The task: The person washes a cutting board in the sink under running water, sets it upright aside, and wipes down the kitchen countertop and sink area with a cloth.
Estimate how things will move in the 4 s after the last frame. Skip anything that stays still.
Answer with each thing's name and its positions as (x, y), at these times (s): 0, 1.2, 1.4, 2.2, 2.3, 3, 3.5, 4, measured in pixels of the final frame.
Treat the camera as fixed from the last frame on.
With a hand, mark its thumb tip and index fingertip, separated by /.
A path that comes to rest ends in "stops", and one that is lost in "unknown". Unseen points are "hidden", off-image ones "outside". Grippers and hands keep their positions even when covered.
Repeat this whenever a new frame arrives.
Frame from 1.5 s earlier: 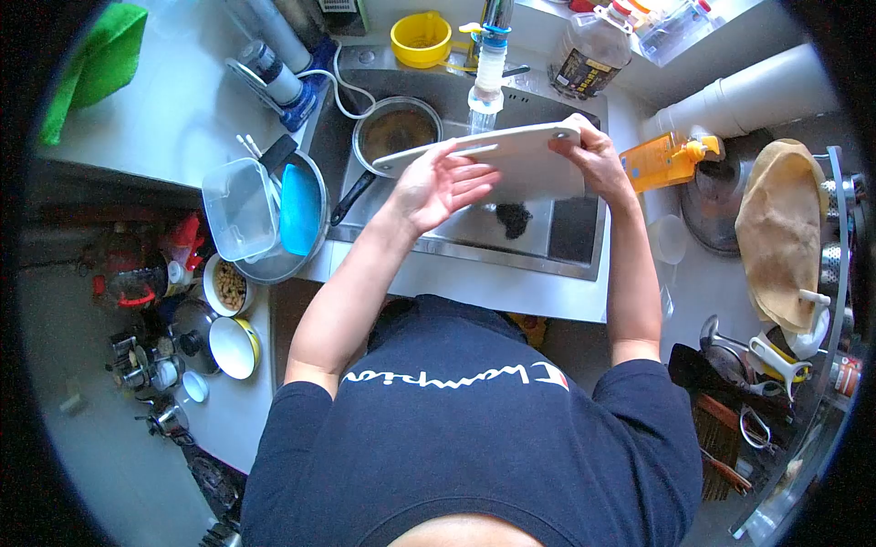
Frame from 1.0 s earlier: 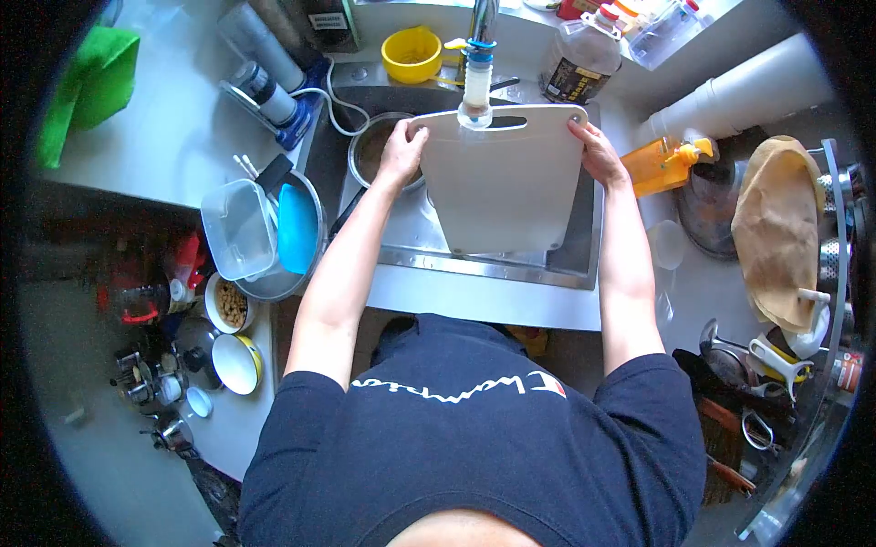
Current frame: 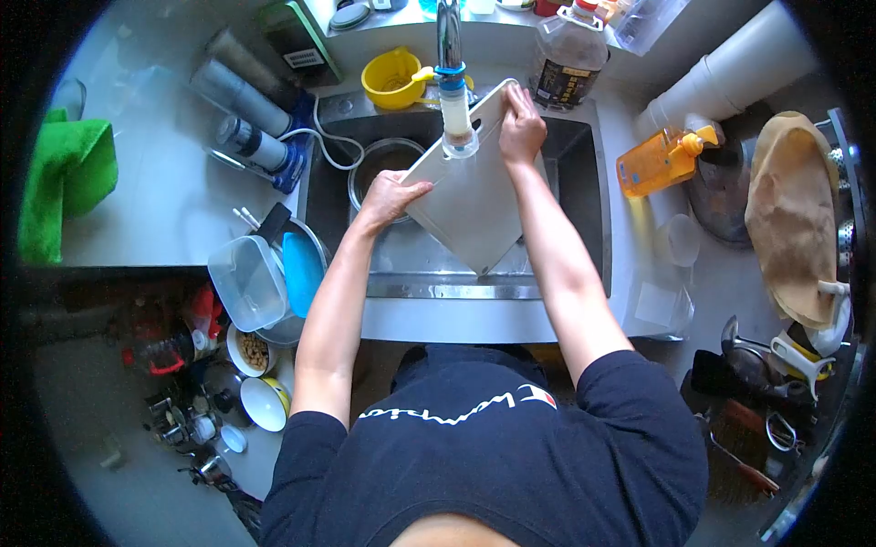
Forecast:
white cutting board: (476, 185) (498, 172) (500, 176) (499, 175) stops
small yellowish scrubbing rag: hidden hidden (470, 173) (456, 191) (471, 183) (499, 153) (509, 145) (503, 93)
left hand: (431, 182)/(430, 179) (431, 164)/(428, 199) (424, 174)/(434, 205) (427, 170)/(433, 185) stops
right hand: (511, 99)/(507, 83) (441, 166)/(444, 154) (456, 179)/(455, 169) (458, 191)/(458, 182) (475, 181)/(476, 174) (497, 156)/(494, 151) (501, 156)/(504, 144) (477, 121)/(504, 98)

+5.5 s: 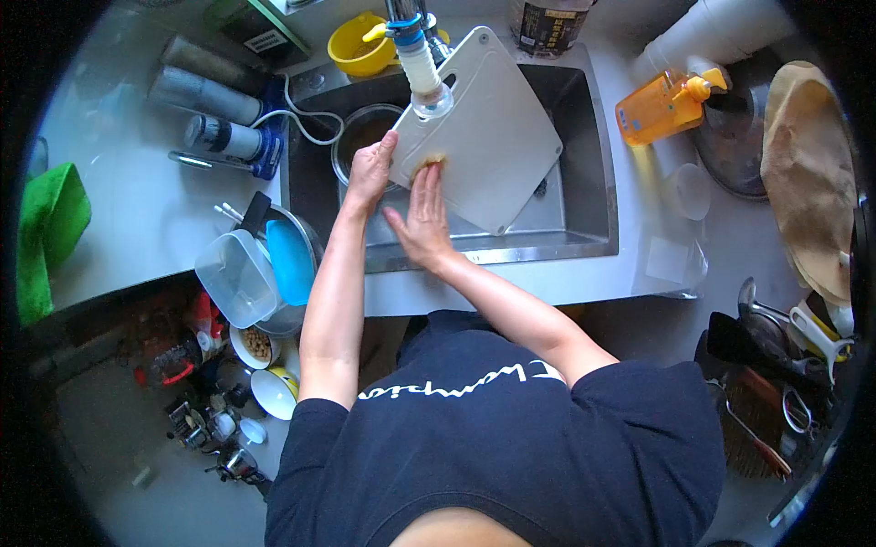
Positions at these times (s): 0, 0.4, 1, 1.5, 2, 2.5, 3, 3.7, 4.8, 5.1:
small yellowish scrubbing rag: (430, 163) (421, 145) (457, 130) (461, 133) (460, 133) (412, 155) (468, 92) (470, 119) (533, 115) (517, 140)
right hand: (387, 205)/(430, 162) (386, 188)/(423, 153) (423, 166)/(457, 136) (426, 170)/(458, 136) (429, 169)/(460, 137) (387, 209)/(394, 159) (415, 143)/(444, 98) (432, 141)/(469, 112) (504, 95)/(533, 98) (473, 130)/(506, 125)

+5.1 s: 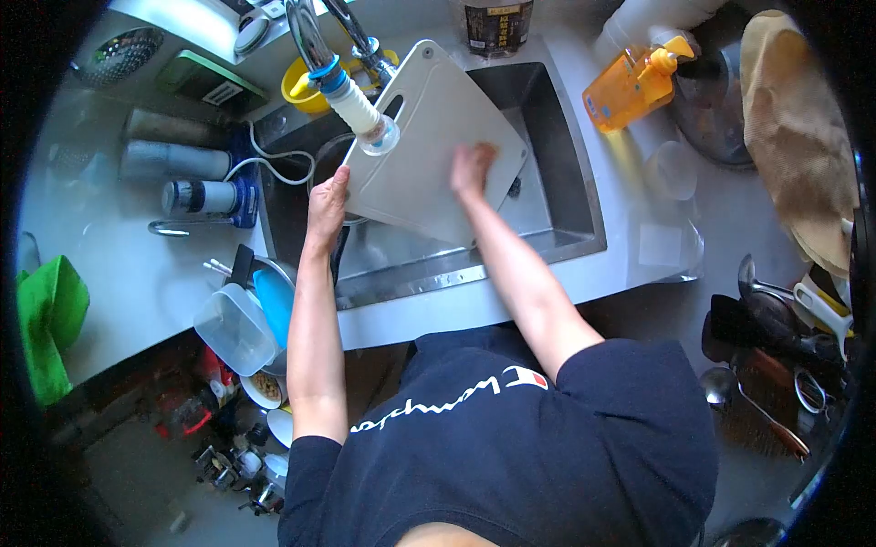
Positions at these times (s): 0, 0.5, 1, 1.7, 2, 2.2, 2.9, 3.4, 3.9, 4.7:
white cutting board: (431, 150) (431, 148) (440, 142) (433, 154) (434, 169) (434, 188) (404, 224) (375, 226) (372, 225) (394, 209)
small yellowish scrubbing rag: (485, 149) (445, 144) (404, 92) (439, 92) (419, 114) (381, 165) (412, 161) (429, 159) (442, 128) (408, 139)
left hand: (342, 166)/(361, 177) (341, 161)/(360, 174) (349, 165)/(369, 170) (394, 148)/(395, 151) (389, 186)/(396, 188) (385, 218)/(390, 217) (347, 255)/(357, 253) (321, 259)/(334, 252) (321, 260)/(335, 253) (344, 235)/(358, 230)
right hand: (437, 147)/(472, 135) (410, 153)/(453, 145) (372, 151)/(396, 102) (416, 132)/(434, 91) (405, 157)/(415, 114) (385, 187)/(391, 141) (374, 164)/(386, 140) (433, 163)/(448, 151) (428, 139)/(444, 121) (385, 167)/(392, 144)

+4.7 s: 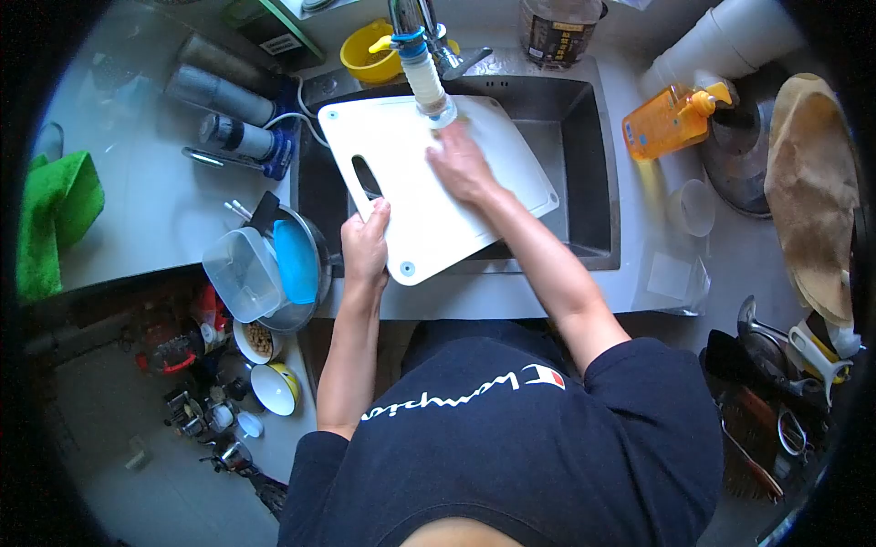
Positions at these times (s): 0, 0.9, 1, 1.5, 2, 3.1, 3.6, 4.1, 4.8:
white cutting board: (435, 185) (409, 192) (400, 196) (391, 201) (411, 202) (432, 212) (401, 215) (396, 210) (395, 203)
small yellowish scrubbing rag: (458, 124) (429, 164) (463, 147) (483, 170) (410, 155) (440, 134) (446, 160) (449, 141) (442, 142)
left hand: (382, 198)/(395, 198) (351, 222)/(367, 216) (343, 228)/(359, 219) (337, 242)/(353, 235) (358, 234)/(373, 228) (378, 230)/(393, 224) (357, 245)/(370, 234) (354, 243)/(367, 232) (355, 236)/(369, 224)
right hand: (431, 145)/(441, 126) (422, 192)/(431, 161) (451, 164)/(461, 145) (462, 189)/(476, 175) (408, 187)/(413, 153) (428, 140)/(434, 128) (456, 158)/(450, 154) (445, 98)/(436, 104) (439, 103)/(434, 114)

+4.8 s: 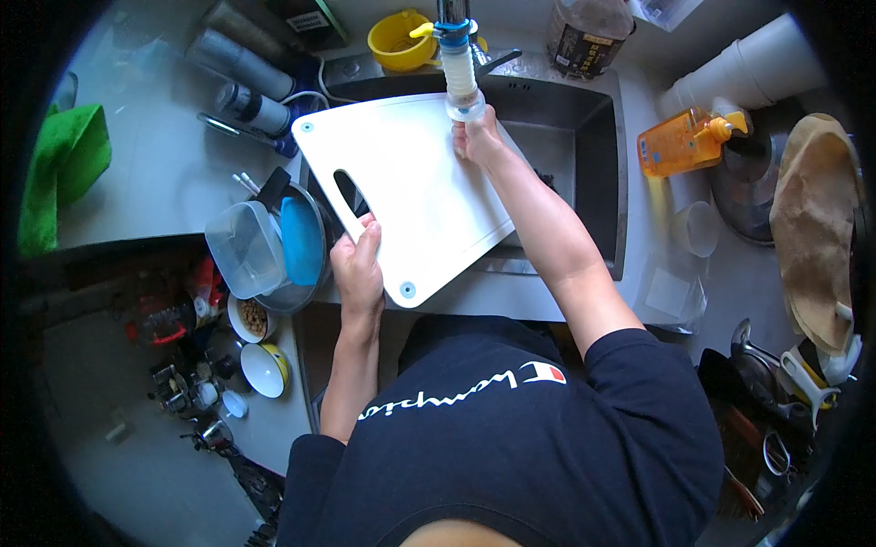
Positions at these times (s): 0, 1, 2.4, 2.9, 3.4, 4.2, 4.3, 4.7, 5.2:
white cutting board: (413, 191) (411, 197) (411, 191) (396, 201) (409, 208) (416, 220) (412, 217) (425, 207) (420, 206)
left hand: (370, 220)/(384, 210) (362, 233)/(373, 219) (365, 224)/(377, 211) (339, 250)/(349, 233) (352, 249)/(366, 232) (359, 275)/(371, 245) (356, 270)/(367, 241) (362, 242)/(376, 221) (367, 239)/(379, 220)
right hand: (464, 98)/(457, 108) (483, 139)/(477, 129) (467, 188)/(468, 163) (469, 172)/(477, 157) (468, 151)/(474, 135) (460, 115)/(462, 114) (440, 129)/(439, 123) (407, 177)/(406, 140) (454, 157)/(461, 138)

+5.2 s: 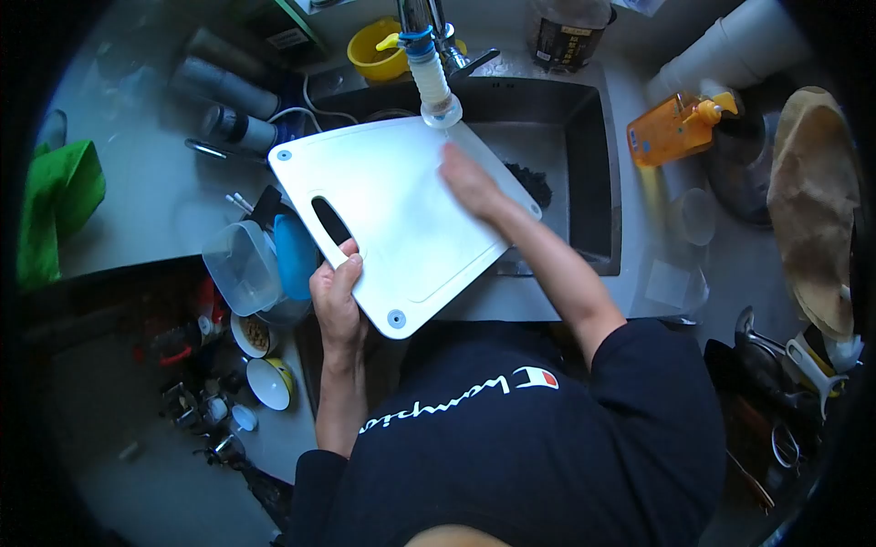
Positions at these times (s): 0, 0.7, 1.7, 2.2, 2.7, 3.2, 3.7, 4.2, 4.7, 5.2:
white cutting board: (402, 216) (417, 232) (378, 209) (388, 214) (397, 212) (390, 210) (411, 222) (429, 214) (400, 218) (395, 221)
small yellowish scrubbing rag: hidden hidden hidden (428, 204) (404, 207) (410, 172) (415, 141) (341, 190) (390, 158) (428, 137)
left hand: (352, 253)/(365, 233) (352, 277)/(366, 251) (327, 256)/(345, 227) (343, 255)/(360, 230) (350, 239)/(368, 220) (339, 240)/(362, 229) (369, 251)/(386, 227) (382, 234)/(399, 215) (360, 244)/(379, 221) (350, 249)/(367, 225)
right hand: (439, 163)/(445, 143) (475, 131)/(480, 121) (455, 158)/(466, 147) (435, 208)/(435, 177) (415, 192)/(412, 161) (477, 191)/(488, 170) (411, 149)/(413, 132) (350, 192)/(338, 155) (423, 124)/(421, 125) (423, 145)/(428, 145)

